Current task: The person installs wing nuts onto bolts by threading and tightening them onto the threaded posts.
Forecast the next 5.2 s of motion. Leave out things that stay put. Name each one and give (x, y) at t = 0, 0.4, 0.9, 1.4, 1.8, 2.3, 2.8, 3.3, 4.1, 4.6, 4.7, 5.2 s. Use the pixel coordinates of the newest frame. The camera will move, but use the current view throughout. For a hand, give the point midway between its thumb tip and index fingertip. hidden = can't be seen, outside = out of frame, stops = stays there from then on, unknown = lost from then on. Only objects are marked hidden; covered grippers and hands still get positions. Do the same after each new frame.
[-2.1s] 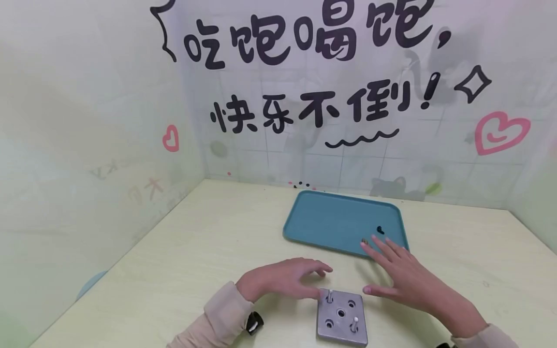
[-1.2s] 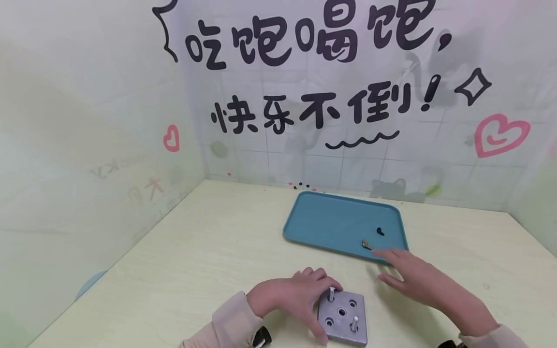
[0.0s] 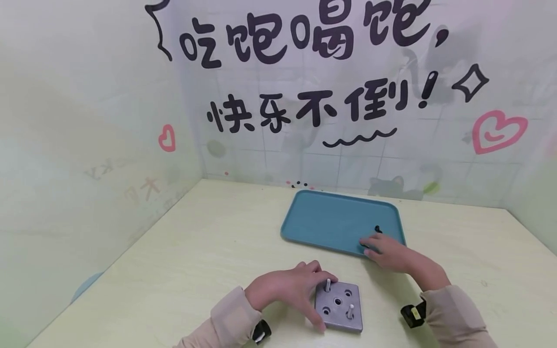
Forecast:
square metal plate with threaded posts: (338, 304) (337, 305) (337, 305) (336, 302) (335, 293) (331, 278) stops
brass wing nut: (362, 242) (362, 241) (368, 243) (374, 245) (372, 247) (352, 255) (348, 268) (347, 268) (345, 270) stops
left hand: (323, 304) (322, 305) (321, 305) (319, 300) (314, 290) (312, 277) (314, 274) stops
right hand: (354, 248) (354, 247) (363, 246) (364, 246) (361, 250) (340, 258) (339, 276) (341, 275) (337, 276) (338, 276) (338, 276) (334, 271)

